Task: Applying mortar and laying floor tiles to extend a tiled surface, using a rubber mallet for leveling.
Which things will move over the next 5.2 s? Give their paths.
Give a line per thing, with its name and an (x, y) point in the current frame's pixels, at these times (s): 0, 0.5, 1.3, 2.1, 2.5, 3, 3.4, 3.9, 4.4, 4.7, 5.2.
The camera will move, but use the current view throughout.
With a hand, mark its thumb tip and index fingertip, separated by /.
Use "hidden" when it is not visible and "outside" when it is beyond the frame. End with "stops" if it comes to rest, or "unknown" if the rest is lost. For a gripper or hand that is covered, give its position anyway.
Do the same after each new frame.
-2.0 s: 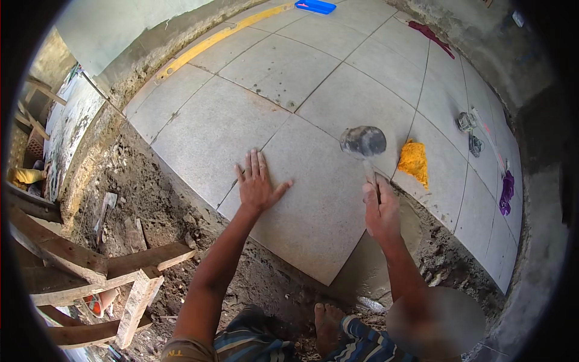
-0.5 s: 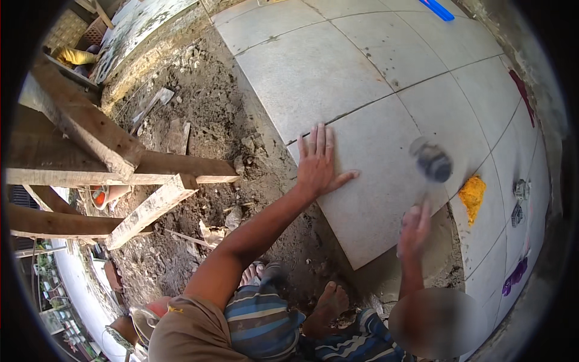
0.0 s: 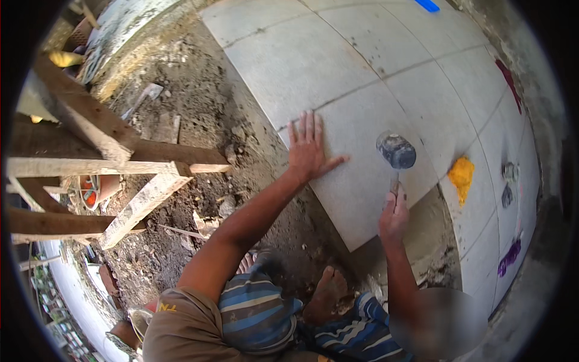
rubber mallet with wooden handle: (397, 161) (414, 221) (404, 195) (394, 185) (404, 165) (397, 147) (421, 147) (416, 124) (395, 102) (415, 95) (392, 102)
left hand: (346, 158)/(316, 115) (349, 204)/(348, 148) (347, 202)/(347, 146) (349, 204)/(358, 150) unknown
right hand: (390, 194)/(396, 181) (396, 246)/(396, 234) (395, 232)/(398, 226) (393, 221)/(398, 214) (403, 204)/(409, 195) (398, 191)/(405, 183) (407, 189)/(414, 180) (406, 175)/(410, 168) (396, 151)/(398, 148) (411, 144)/(409, 145) (398, 144)/(400, 148)

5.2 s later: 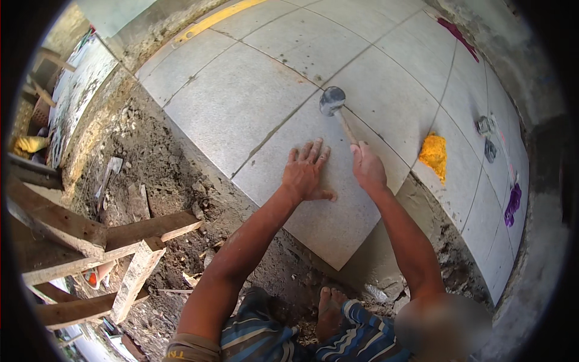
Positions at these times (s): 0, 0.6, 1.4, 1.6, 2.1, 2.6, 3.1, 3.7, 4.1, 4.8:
rubber mallet with wooden handle: (336, 108) (277, 77) (282, 71) (278, 88) (282, 93) (328, 106) (329, 118) (323, 134) (279, 94) (328, 130)
right hand: (355, 149)/(359, 151) (302, 113)/(309, 109) (301, 127)/(306, 112) (301, 130)/(306, 116) (308, 134)/(312, 122) (345, 157)/(349, 141) (348, 163)/(353, 150) (338, 182)/(343, 165) (309, 140)/(312, 122) (348, 177)/(350, 162)

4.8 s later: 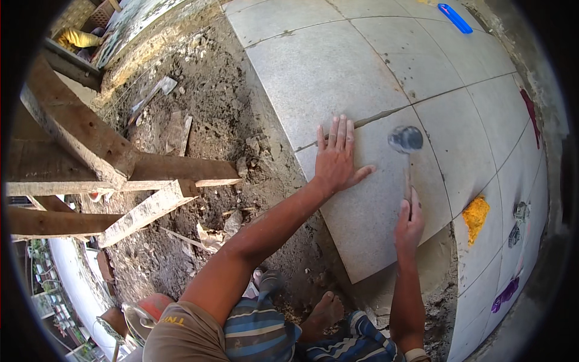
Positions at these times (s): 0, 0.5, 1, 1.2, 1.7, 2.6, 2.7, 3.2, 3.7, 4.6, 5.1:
rubber mallet with wooden handle: (407, 149) (412, 156) (395, 157) (358, 113) (354, 96) (357, 25) (348, 42) (323, 41) (416, 162) (412, 202) (416, 211)
right hand: (406, 202)/(412, 189) (409, 207)/(416, 195) (402, 211)/(410, 195) (379, 177)/(388, 155) (370, 151)/(374, 136) (367, 72)/(376, 56) (365, 84)/(370, 69) (348, 82)/(351, 66) (409, 221)/(417, 207) (398, 257)/(408, 242) (403, 265)/(414, 251)

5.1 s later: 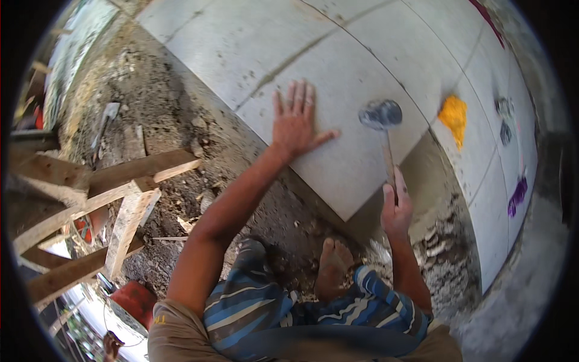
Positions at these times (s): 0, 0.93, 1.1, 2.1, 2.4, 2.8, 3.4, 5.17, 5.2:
rubber mallet with wooden handle: (383, 125) (384, 154) (379, 175) (376, 118) (398, 85) (375, 74) (379, 81) (356, 89) (356, 89)
right hand: (390, 186)/(397, 168) (386, 214)/(396, 196) (380, 223)/(391, 205) (385, 176)/(393, 158) (398, 154)/(409, 135) (387, 133)/(396, 114) (388, 143)/(397, 124) (374, 143)/(378, 127) (375, 143)/(378, 128)

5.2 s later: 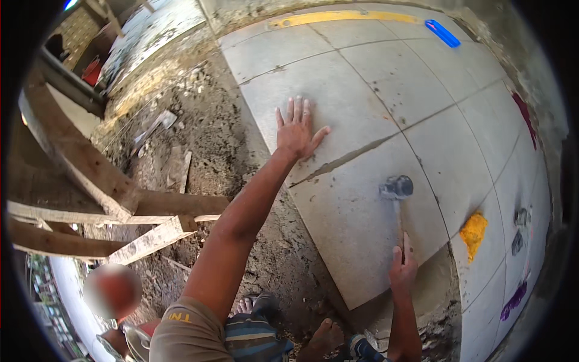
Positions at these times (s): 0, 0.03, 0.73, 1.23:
rubber mallet with wooden handle: (397, 196) (397, 196) (312, 79) (316, 66)
right hand: (397, 249)/(405, 235) (398, 249)/(405, 235) (335, 99)/(340, 101) (343, 96)/(345, 93)

